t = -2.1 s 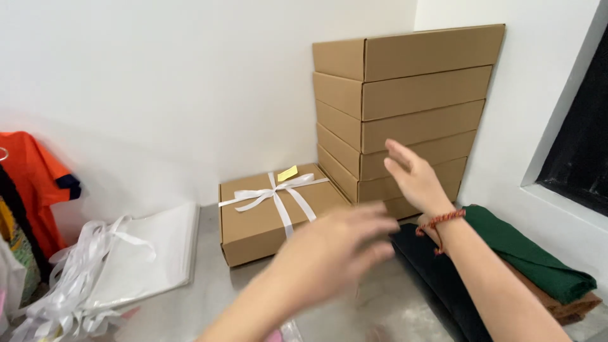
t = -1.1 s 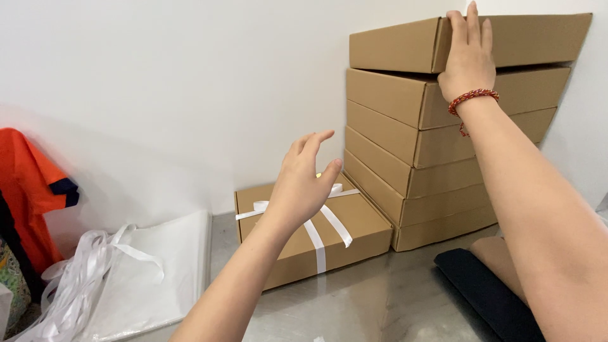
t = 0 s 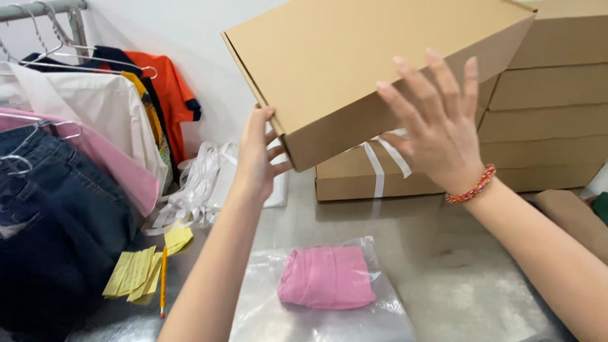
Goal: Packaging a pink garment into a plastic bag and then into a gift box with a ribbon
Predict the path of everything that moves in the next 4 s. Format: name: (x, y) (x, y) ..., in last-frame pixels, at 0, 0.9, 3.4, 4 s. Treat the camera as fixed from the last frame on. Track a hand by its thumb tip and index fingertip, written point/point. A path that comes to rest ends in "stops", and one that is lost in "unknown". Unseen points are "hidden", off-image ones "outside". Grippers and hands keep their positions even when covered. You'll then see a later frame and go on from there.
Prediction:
brown cardboard box: (371, 66) (400, 202) (434, 242) (456, 286)
pink garment in clear plastic bag: (325, 280) (325, 280) (255, 263) (256, 265)
left hand: (272, 113)/(268, 107) (289, 235)/(281, 207) (288, 297)/(267, 269) (341, 322)/(363, 317)
right hand: (373, 143)/(380, 86) (512, 223)/(488, 219) (575, 277)/(546, 272) (586, 296)/(559, 288)

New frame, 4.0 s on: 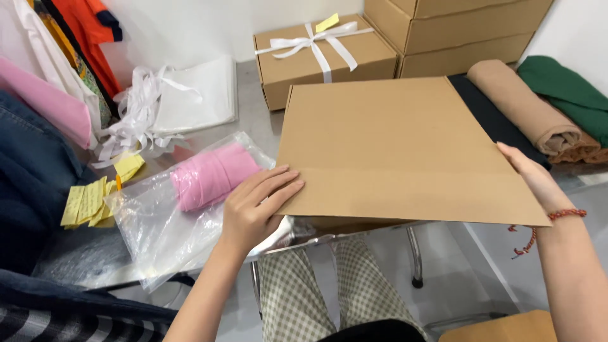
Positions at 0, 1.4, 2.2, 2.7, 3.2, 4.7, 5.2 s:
brown cardboard box: (389, 152) (385, 106) (305, 136) (305, 136) (305, 136) (305, 136) (400, 102)
pink garment in clear plastic bag: (211, 181) (211, 181) (218, 182) (217, 181) (207, 123) (387, 143) (387, 143)
left hand: (281, 191)/(300, 183) (290, 96)/(278, 84) (131, 224)/(106, 220) (135, 223)/(103, 212) (121, 168)/(124, 152) (297, 96)/(291, 82) (250, 79)/(261, 70)
right hand: (500, 147)/(480, 148) (455, 29)/outside (264, 148)/(273, 147) (260, 161)/(274, 159) (261, 81)/(262, 84) (476, 50)/(478, 38) unknown

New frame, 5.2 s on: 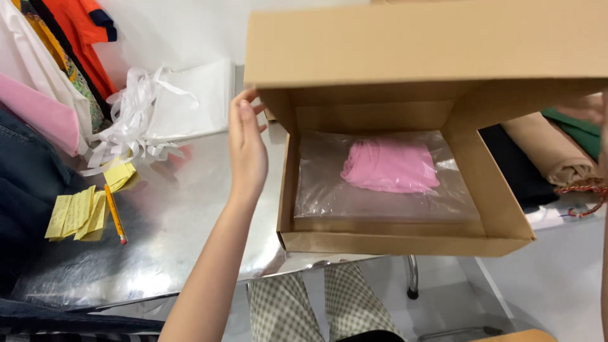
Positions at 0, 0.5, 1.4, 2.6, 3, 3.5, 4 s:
brown cardboard box: (404, 128) (403, 168) (408, 146) (408, 89) (415, 95) (406, 128) (359, 167)
left hand: (242, 104)/(256, 91) (243, 132)/(257, 131) (242, 142)/(271, 118) (237, 54)/(262, 34) (242, 69)/(272, 57) (285, 123)/(267, 86) (244, 170)/(252, 176)

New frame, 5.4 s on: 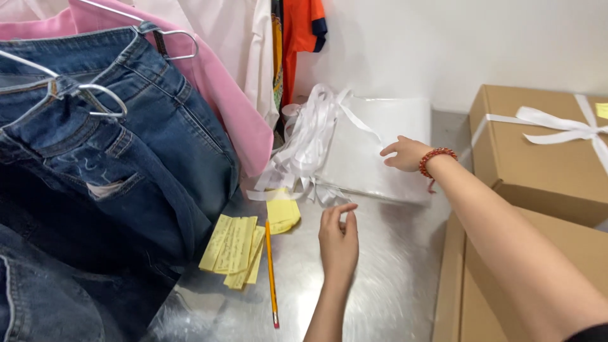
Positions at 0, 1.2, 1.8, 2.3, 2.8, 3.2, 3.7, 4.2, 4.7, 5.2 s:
white ribbon: (353, 118) (393, 239) (478, 275) outside outside outside outside outside (569, 246) (547, 283)
left hand: (349, 215)/(355, 207) (399, 233)/(411, 230) (321, 224)/(350, 213) (356, 208)/(390, 198) (394, 216)/(409, 213) (392, 244)/(381, 249) (528, 267)/(519, 269) (555, 195)/(548, 187) (450, 282)/(485, 292) (474, 338)/(438, 294)
right hand: (387, 162)/(384, 155) (427, 208)/(420, 234) outside/(601, 331) unknown

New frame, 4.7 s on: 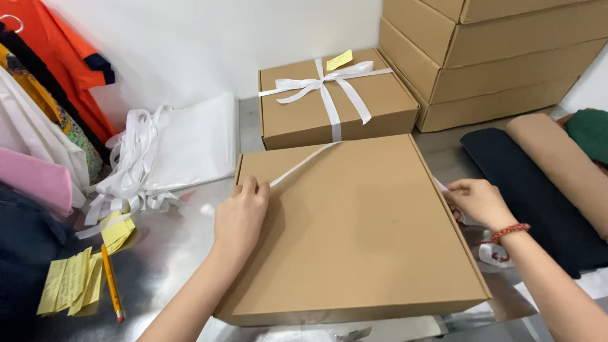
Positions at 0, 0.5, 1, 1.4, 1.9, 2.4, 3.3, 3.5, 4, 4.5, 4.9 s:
brown cardboard box: (342, 228) (342, 228) (357, 217) (348, 196) (374, 113) (409, 78) (370, 114) (336, 156) (343, 196) (352, 206) (359, 212)
white ribbon: (318, 152) (320, 182) (331, 179) (313, 154) (306, 72) (281, 32) (401, 280) (390, 307) (381, 276) (341, 164) (325, 162)
left hand: (238, 209)/(255, 203) (229, 231)/(221, 219) (246, 234)/(264, 239) (226, 232)/(246, 234) (194, 171)/(218, 157) (112, 136)/(162, 110) (172, 181)/(207, 167) (211, 211)/(231, 207) (243, 230)/(250, 220) (249, 230)/(257, 224) (252, 233)/(260, 227)
right hand: (444, 192)/(443, 196) (468, 245)/(456, 229) (463, 257)/(452, 238) (471, 247)/(473, 240) (422, 212)/(431, 179) (399, 195)/(395, 175) (384, 324)/(356, 311) outside (368, 214)/(353, 211) (361, 135)/(355, 113) (329, 124)/(322, 125)

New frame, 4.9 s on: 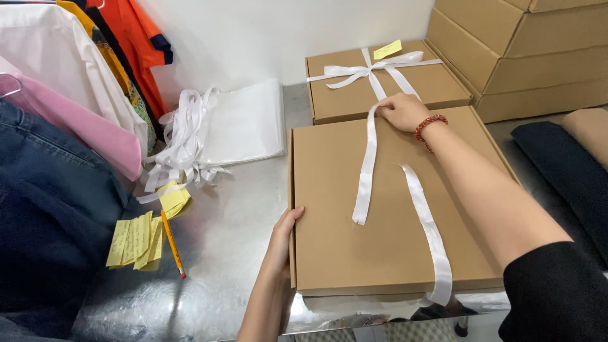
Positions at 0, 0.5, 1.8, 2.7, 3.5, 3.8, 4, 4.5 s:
white ribbon: (371, 147) (354, 164) (395, 204) (383, 211) (383, 191) (382, 189) stops
left hand: (303, 208)/(305, 205) (308, 201)/(311, 202) (421, 275)/(411, 243) (381, 203)/(380, 185) (389, 208)/(377, 182) (392, 204)/(378, 180) (397, 200)/(379, 178) (394, 212)/(380, 184)
right hand: (378, 110)/(370, 111) (355, 137)/(335, 135) (440, 226)/(439, 210) (430, 257)/(430, 263) (391, 153)/(391, 155) (375, 147)/(376, 144) (374, 141)/(377, 140) (372, 132)/(376, 134)

